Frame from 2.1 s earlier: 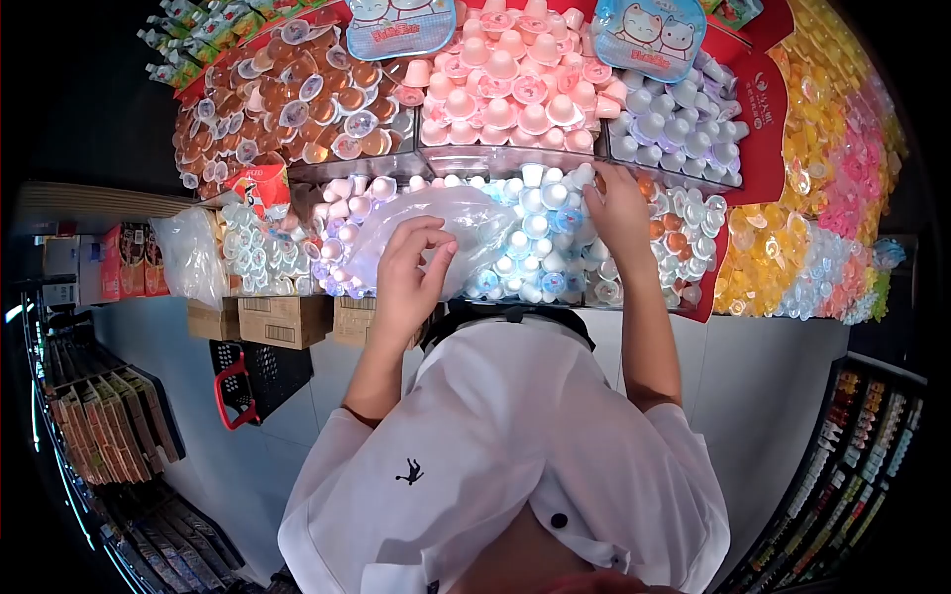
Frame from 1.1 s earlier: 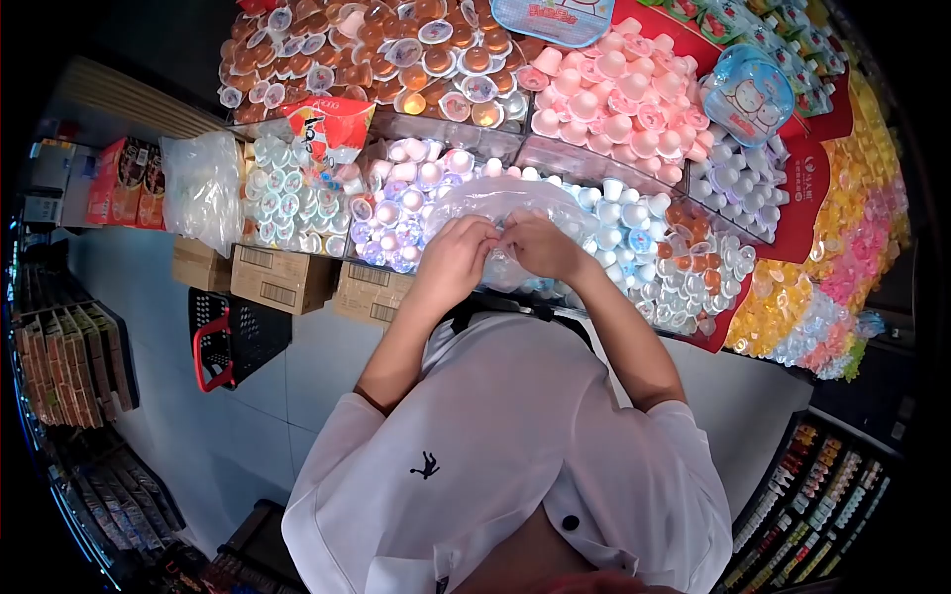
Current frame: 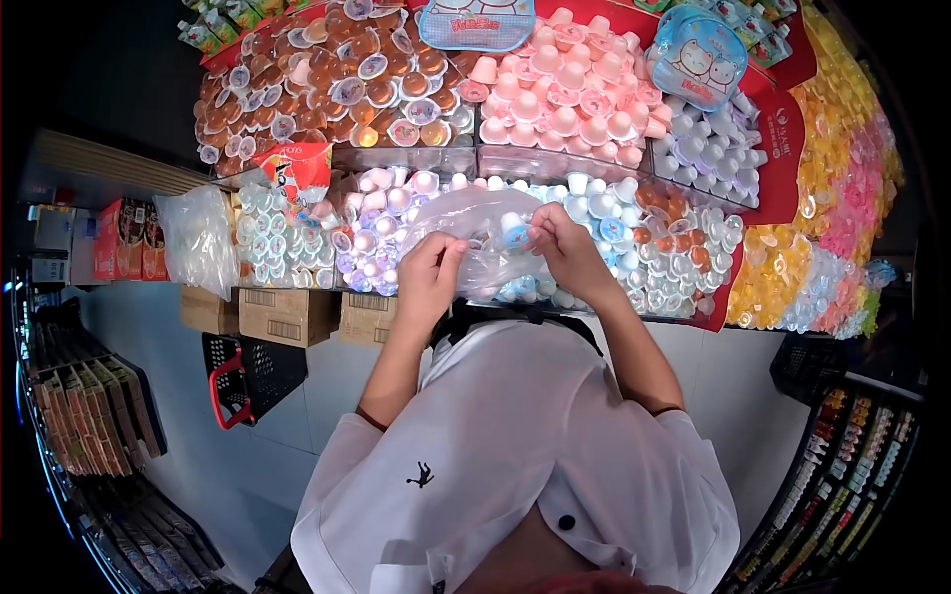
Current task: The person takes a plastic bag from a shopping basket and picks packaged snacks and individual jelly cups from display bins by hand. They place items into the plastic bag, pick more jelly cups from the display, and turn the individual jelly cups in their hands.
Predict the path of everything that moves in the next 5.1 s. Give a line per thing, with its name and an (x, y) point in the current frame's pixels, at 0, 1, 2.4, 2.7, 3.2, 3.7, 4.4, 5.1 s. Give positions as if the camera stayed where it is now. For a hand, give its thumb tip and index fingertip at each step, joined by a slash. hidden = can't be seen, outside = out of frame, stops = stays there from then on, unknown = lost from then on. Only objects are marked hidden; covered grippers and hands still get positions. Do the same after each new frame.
clear plastic bag: (473, 235) (493, 231) (478, 232) (484, 232) (486, 233) (479, 231) (475, 241) (475, 241)
white jelly cup with blue lid: (517, 235) (638, 224) hidden hidden hidden hidden hidden hidden
clear jelly cup: hidden hidden hidden hidden (478, 246) (483, 249) (571, 283) (700, 291)
left hand: (463, 244)/(458, 248) (565, 266)/(556, 268) (496, 249)/(484, 260) (477, 249)/(474, 241) (472, 267)/(470, 244) (490, 268)/(481, 234) (567, 301)/(567, 269) (691, 304)/(701, 276)
right hand: (530, 231)/(533, 229) (632, 235)/(641, 218) (526, 249)/(514, 233) (502, 247)/(486, 241) (493, 257)/(481, 236) (496, 236)/(501, 243) (589, 290)/(576, 279) (693, 308)/(695, 280)

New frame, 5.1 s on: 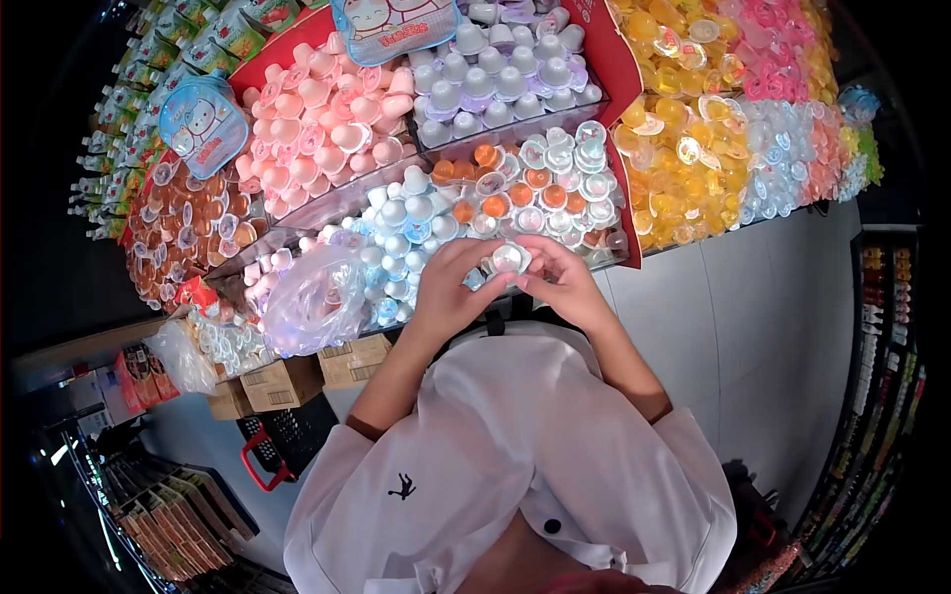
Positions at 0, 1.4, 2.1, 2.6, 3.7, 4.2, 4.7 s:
clear jelly cup: (508, 260) (592, 126) (577, 129) hidden hidden hidden hidden
orange jelly cup: hidden hidden hidden hidden hidden (284, 337) (284, 311)
left hand: (506, 279)/(501, 241) (578, 182)/(573, 146) (549, 223)/(543, 179) (352, 292)/(339, 282) (321, 307)/(322, 304) (277, 345)/(278, 338) (273, 321)/(279, 316)
right hand: (517, 281)/(513, 243) (594, 140)/(592, 134) (580, 157)/(578, 146) (384, 283)/(381, 275) (336, 289)/(339, 289) (335, 302)/(338, 291) (310, 297)/(308, 296)

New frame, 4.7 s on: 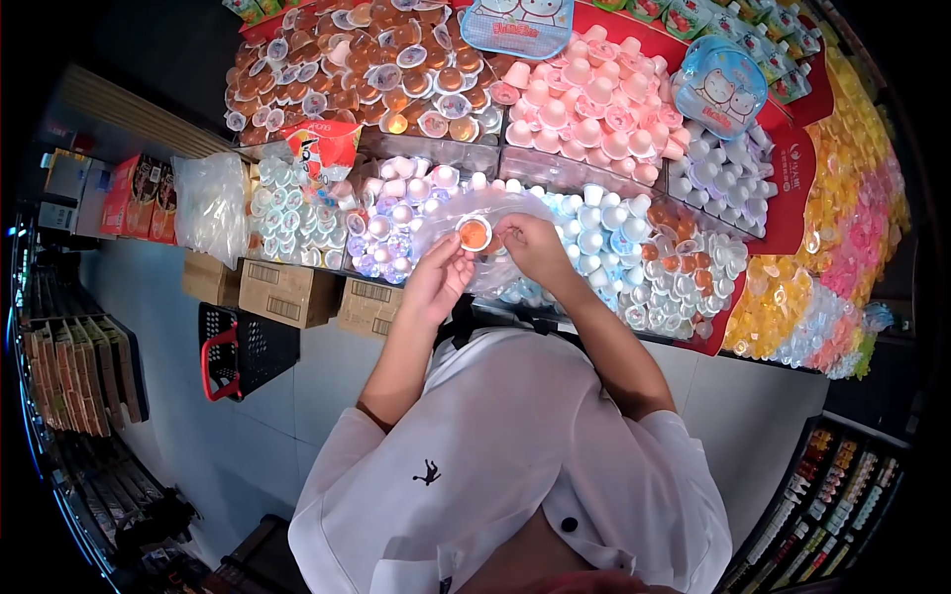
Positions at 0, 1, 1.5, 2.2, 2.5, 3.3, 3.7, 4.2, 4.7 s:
orange jelly cup: (474, 233) (532, 229) (522, 230) (522, 239) (537, 241) (605, 258) (655, 279) (655, 287) (643, 293)
orange jelly cup: hidden (551, 240) (557, 230) (566, 230) (568, 234) (650, 267) (685, 288) (685, 290) (665, 292)
left hand: (451, 235)/(460, 234) (516, 230)/(534, 222) (501, 230)/(518, 223) (505, 233)/(523, 231) (517, 238)/(534, 235) (590, 252)/(599, 251) (646, 265)/(653, 267) (645, 277)/(650, 278) (624, 278)/(628, 276)
right hand: (504, 237)/(498, 235) (559, 247)/(550, 224) (547, 240)/(547, 222) (564, 235)/(557, 221) (564, 243)/(559, 223) (638, 279)/(649, 253) (675, 301)/(684, 272) (679, 304)/(676, 278) (662, 298)/(653, 282)

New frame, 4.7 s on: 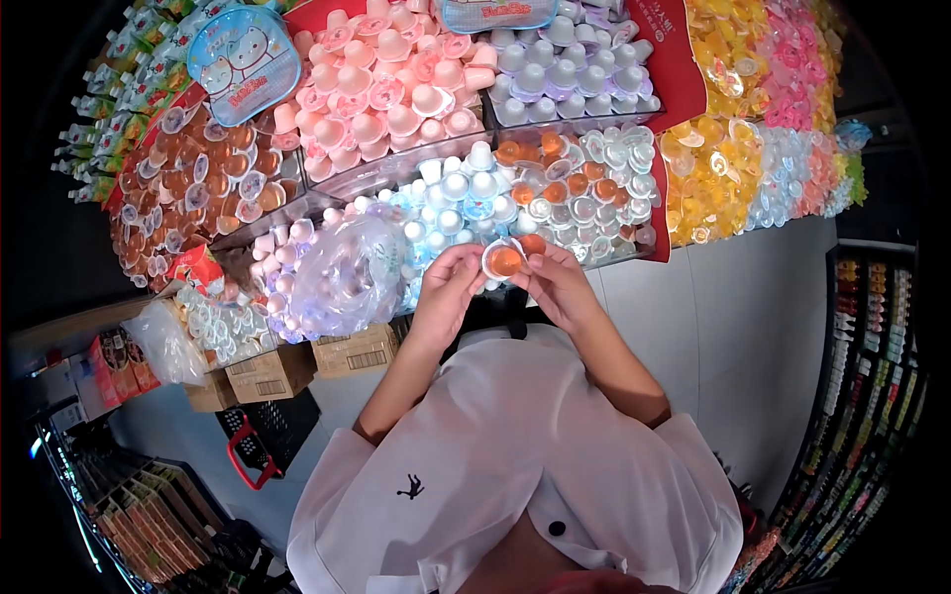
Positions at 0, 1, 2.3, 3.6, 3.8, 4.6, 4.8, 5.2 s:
orange jelly cup: (504, 260) (584, 209) (564, 220) (508, 158) (520, 151) (504, 152) stops
orange jelly cup: (530, 247) (641, 197) (632, 205) (600, 153) (604, 168) hidden hidden hidden
left hand: (470, 257)/(480, 249) (627, 161)/(619, 132) (625, 232)/(615, 196) (541, 163)/(526, 139) (558, 153)/(544, 123) (558, 145)/(537, 131) (558, 148)/(542, 133) (555, 156)/(540, 135)
right hand: (528, 256)/(513, 240) (640, 203)/(630, 191) (633, 213)/(619, 200) (595, 161)/(598, 133) (594, 176)/(595, 149) (589, 197)/(590, 173) stops

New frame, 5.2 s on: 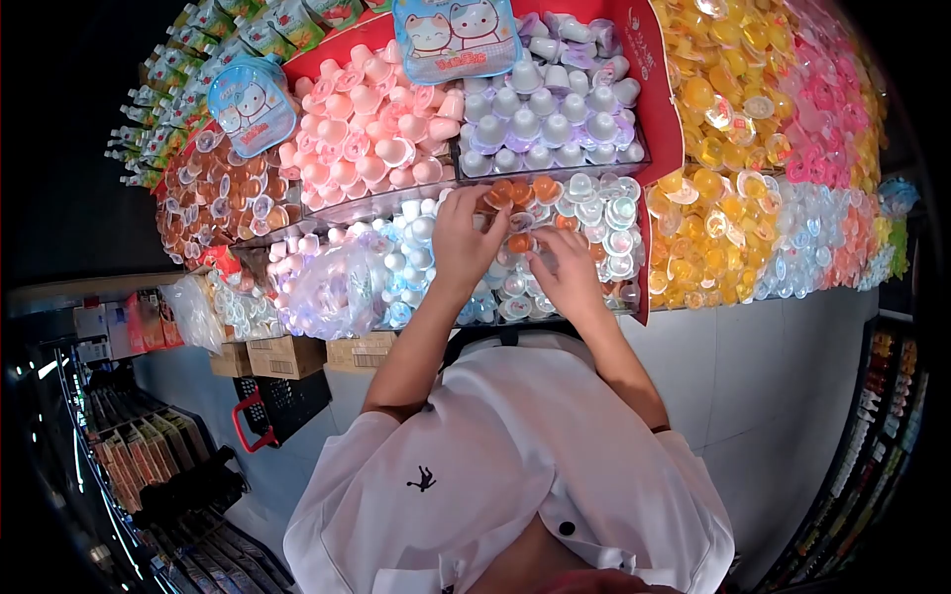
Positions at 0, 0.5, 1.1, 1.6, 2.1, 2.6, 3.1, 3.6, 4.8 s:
clear plastic bag: (336, 291) (336, 291) (333, 281) (352, 281) (351, 282) (338, 285) (343, 293) (342, 287) (319, 289)
white jelly cup with purple lid: hidden hidden hidden hidden hidden (294, 311) (291, 315) (290, 307) (344, 300)
left hand: (504, 211)/(488, 190) (443, 276)/(425, 255) (324, 300)/(327, 293) (352, 307)/(351, 297) (353, 306)/(352, 291) (300, 320)/(290, 304) (297, 323)/(287, 306) (296, 317)/(287, 298) (324, 293)/(348, 299)
right hand: (533, 257)/(537, 235) (482, 259)/(484, 236) (342, 303)/(331, 290) (366, 304)/(367, 290) (360, 306)/(361, 289) (334, 306)/(328, 303) (356, 313)/(361, 310) (353, 313)/(360, 305) (394, 283)/(376, 274)

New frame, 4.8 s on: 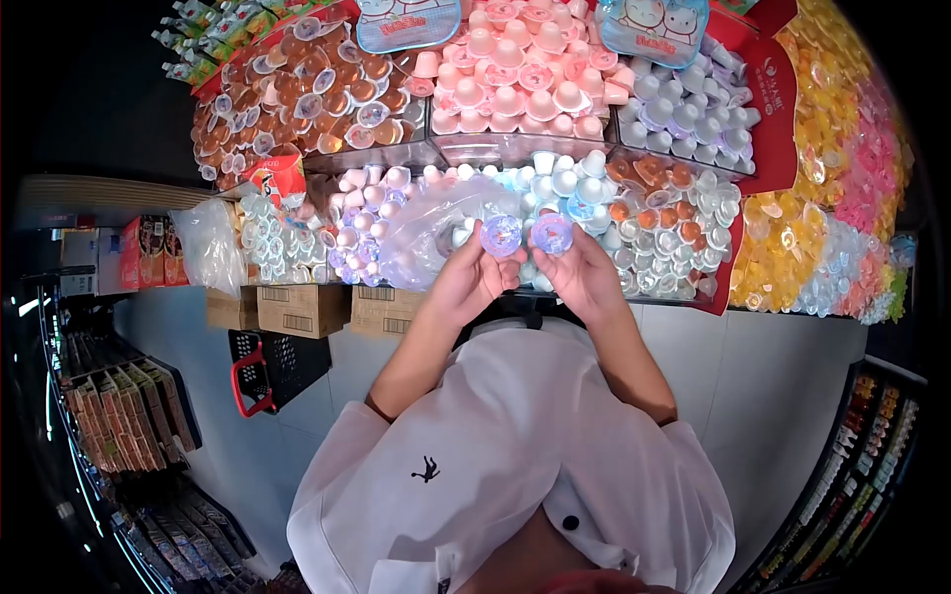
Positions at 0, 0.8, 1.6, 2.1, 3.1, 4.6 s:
white jelly cup with purple lid: (501, 235) (438, 235) (305, 239) (324, 206) hidden hidden
white jelly cup with purple lid: (551, 233) (484, 225) (361, 228) (328, 198) (325, 201) hidden
left hand: (470, 223)/(511, 233) (418, 221)/(451, 229) (312, 243)/(304, 235) (339, 221)/(329, 214) (331, 237)/(319, 230) (433, 243)/(424, 222)
right hand: (578, 224)/(544, 213) (507, 210)/(478, 210) (353, 239)/(359, 213) (332, 204)/(331, 189) (328, 205)/(326, 193) (474, 244)/(474, 214)

